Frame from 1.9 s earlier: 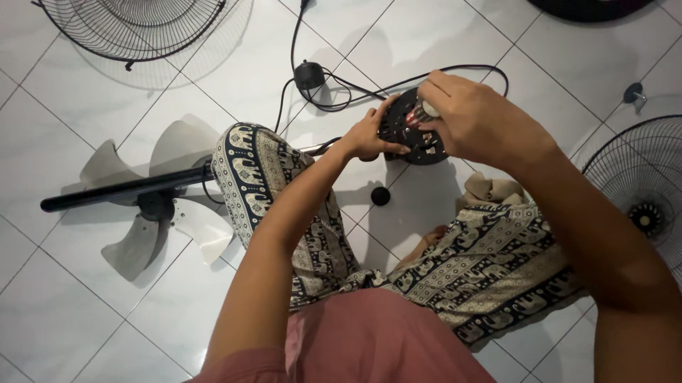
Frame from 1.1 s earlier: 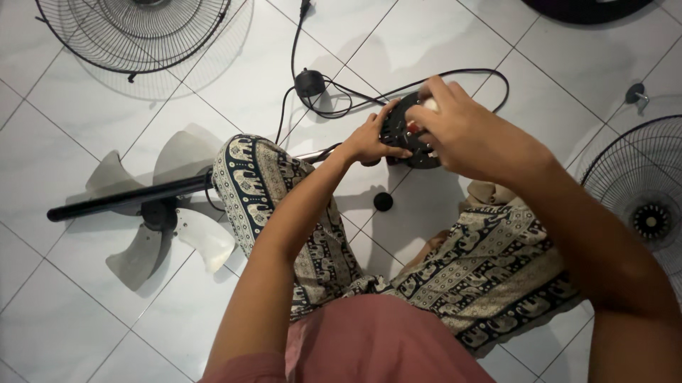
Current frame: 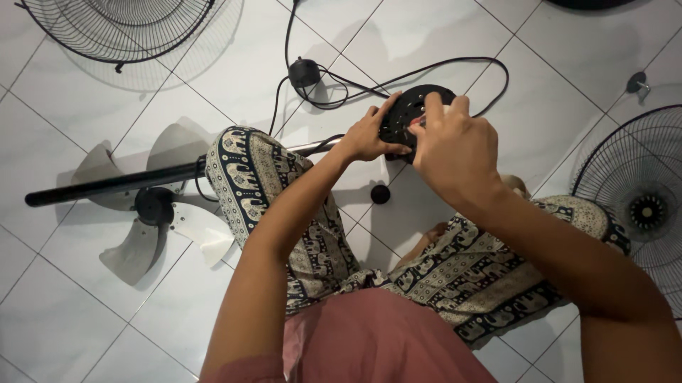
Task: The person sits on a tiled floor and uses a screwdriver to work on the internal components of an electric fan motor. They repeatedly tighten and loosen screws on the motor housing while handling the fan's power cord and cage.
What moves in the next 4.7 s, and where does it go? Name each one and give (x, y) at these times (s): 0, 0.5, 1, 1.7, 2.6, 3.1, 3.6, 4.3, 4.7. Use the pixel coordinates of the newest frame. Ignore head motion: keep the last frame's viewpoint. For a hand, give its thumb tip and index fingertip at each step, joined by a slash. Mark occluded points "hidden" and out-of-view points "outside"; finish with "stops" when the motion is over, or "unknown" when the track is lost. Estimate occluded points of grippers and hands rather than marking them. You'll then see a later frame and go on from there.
red and white handled screwdriver: (417, 122) (527, 85) (539, 85) (494, 111) (511, 149) (500, 154) stops
black fan motor with pole: (416, 121) (425, 130) (430, 129) (430, 129) (430, 129) (430, 129) (426, 126) stops
left hand: (406, 155)/(398, 91) (397, 147)/(391, 96) (379, 118)/(385, 78) (327, 155)/(331, 152) (381, 153)/(382, 146) (417, 173)/(417, 167) (419, 175)/(417, 169) (413, 162)/(416, 159) (414, 161)/(416, 163)
right hand: (411, 127)/(435, 111) (551, 64)/(566, 67) (577, 109)/(563, 127) (485, 160)/(466, 141) (492, 190)/(481, 170) (484, 194)/(473, 176) stops

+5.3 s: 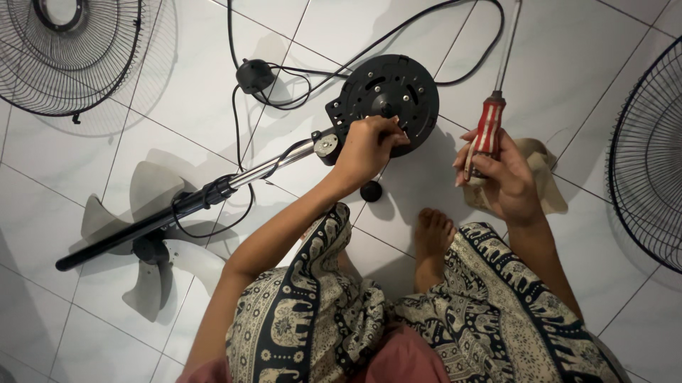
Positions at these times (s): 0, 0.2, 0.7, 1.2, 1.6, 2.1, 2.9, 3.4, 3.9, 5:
red and white handled screwdriver: (494, 104) (480, 106) (523, 134) (497, 132) (486, 130) (484, 131) (466, 133) (458, 140) (436, 118) (441, 100)
left hand: (399, 135)/(402, 133) (409, 142)/(405, 134) (402, 147)/(402, 138) (405, 148)/(403, 138) (406, 146)/(403, 135) (404, 141)/(403, 133) (405, 142)/(404, 132) (406, 144)/(406, 134) (409, 137)/(409, 126) (412, 138)/(410, 122)
right hand: (479, 158)/(467, 134) (492, 154)/(487, 136) (554, 135)/(576, 116) (516, 129)/(535, 112) (499, 126)/(517, 109) (498, 129)/(520, 110) (459, 144)/(473, 113) (447, 160)/(462, 119) (427, 146)/(460, 102) (415, 115)/(493, 102)

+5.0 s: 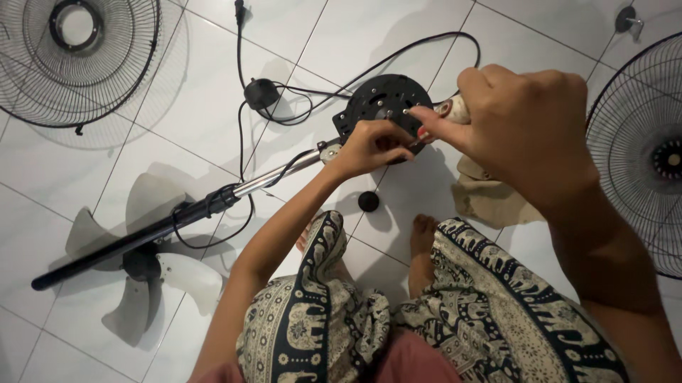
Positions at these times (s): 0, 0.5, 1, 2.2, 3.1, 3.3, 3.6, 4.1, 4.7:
red and white handled screwdriver: (444, 114) (436, 110) (427, 123) (443, 112) (423, 106) (415, 121) (413, 116) (418, 103) (422, 103)
black fan motor with pole: (388, 114) (386, 109) (384, 112) (387, 108) (384, 107) (384, 107) (384, 103) (381, 104) (378, 102)
left hand: (407, 157)/(405, 143) (397, 141)/(407, 134) (397, 140)/(408, 136) (407, 137)/(413, 130) (402, 134)/(404, 126) (395, 135)/(402, 128) (388, 130)/(399, 123) (407, 129)/(409, 120) (385, 126)/(401, 124)
right hand: (422, 127)/(488, 115) (428, 138)/(465, 101) (432, 147)/(432, 110) (421, 125)/(456, 96) (412, 114)/(431, 94) (412, 141)/(404, 102) (394, 143)/(421, 105) (410, 132)/(417, 90) (401, 116)/(444, 94)

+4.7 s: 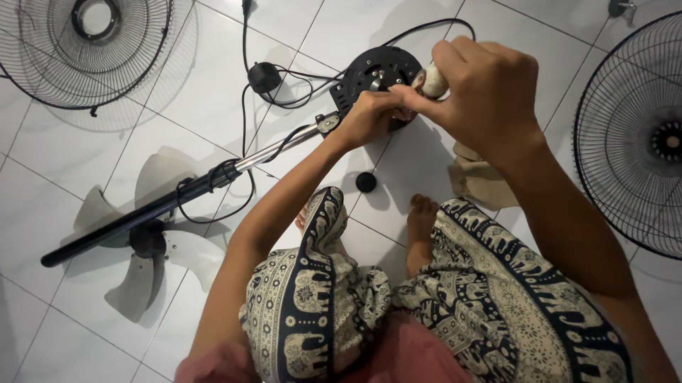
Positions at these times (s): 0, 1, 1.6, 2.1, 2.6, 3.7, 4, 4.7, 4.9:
red and white handled screwdriver: (427, 83) (419, 87) (407, 92) (404, 76) (410, 79) (399, 88) (402, 73) (402, 87) (397, 91)
left hand: (388, 113)/(404, 111) (405, 119)/(406, 104) (386, 111)/(396, 111) (383, 112)/(401, 115) (400, 117)/(401, 105) (387, 111)/(399, 113) (385, 110)/(399, 110) (399, 112)/(392, 106) (399, 111)/(395, 106)
right hand: (407, 96)/(450, 74) (396, 95)/(436, 75) (391, 107)/(429, 80) (396, 102)/(408, 58) (383, 93)/(419, 68) (419, 113)/(395, 67) (393, 100)/(409, 57) (400, 105)/(396, 67) (402, 101)/(393, 72)

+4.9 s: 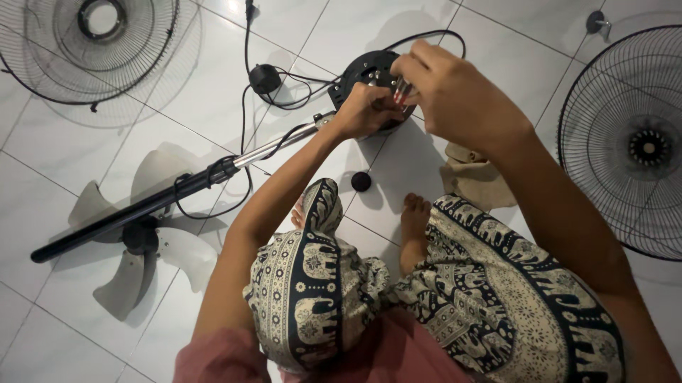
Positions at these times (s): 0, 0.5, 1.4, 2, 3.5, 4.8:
red and white handled screwdriver: (403, 91) (400, 85) (402, 118) (409, 128) (420, 187) (399, 181)
black fan motor with pole: (378, 90) (372, 88) (377, 106) (389, 110) (386, 115) (387, 115)
left hand: (399, 115)/(396, 110) (393, 114)/(394, 109) (374, 142)/(368, 105) (369, 154)/(350, 86) (336, 130)/(325, 138) (330, 183)/(324, 130)
right hand: (407, 102)/(400, 74) (401, 98)/(403, 74) (405, 128)/(391, 105) (415, 144)/(407, 120) (421, 157)/(430, 154) (427, 138)/(428, 131)

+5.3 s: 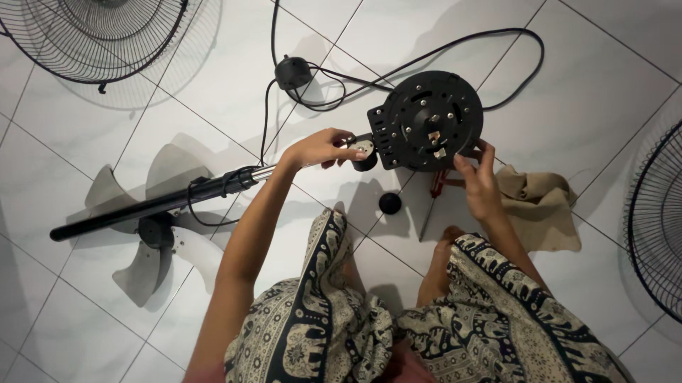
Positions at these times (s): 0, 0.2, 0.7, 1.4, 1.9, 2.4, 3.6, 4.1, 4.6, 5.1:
black fan motor with pole: (432, 120) (432, 120) (430, 122) (430, 117) (430, 117) (436, 127) (449, 130) (434, 139) (432, 139) (455, 119)
left hand: (363, 157)/(352, 155) (364, 158)/(354, 155) (364, 167)/(355, 156) (370, 170)/(354, 141) (370, 168)/(352, 142) (372, 168)/(357, 141) (384, 166)/(380, 139) (379, 182)/(384, 163) (380, 176)/(385, 157) (399, 179)/(394, 161)
right hand: (459, 155)/(471, 138) (460, 155)/(470, 138) (457, 156)/(469, 139) (459, 153)/(469, 138) (456, 154)/(469, 138) (458, 153)/(469, 137) (489, 142)/(491, 122) (485, 164)/(478, 128) (482, 163)/(475, 128) (551, 142)/(536, 116)

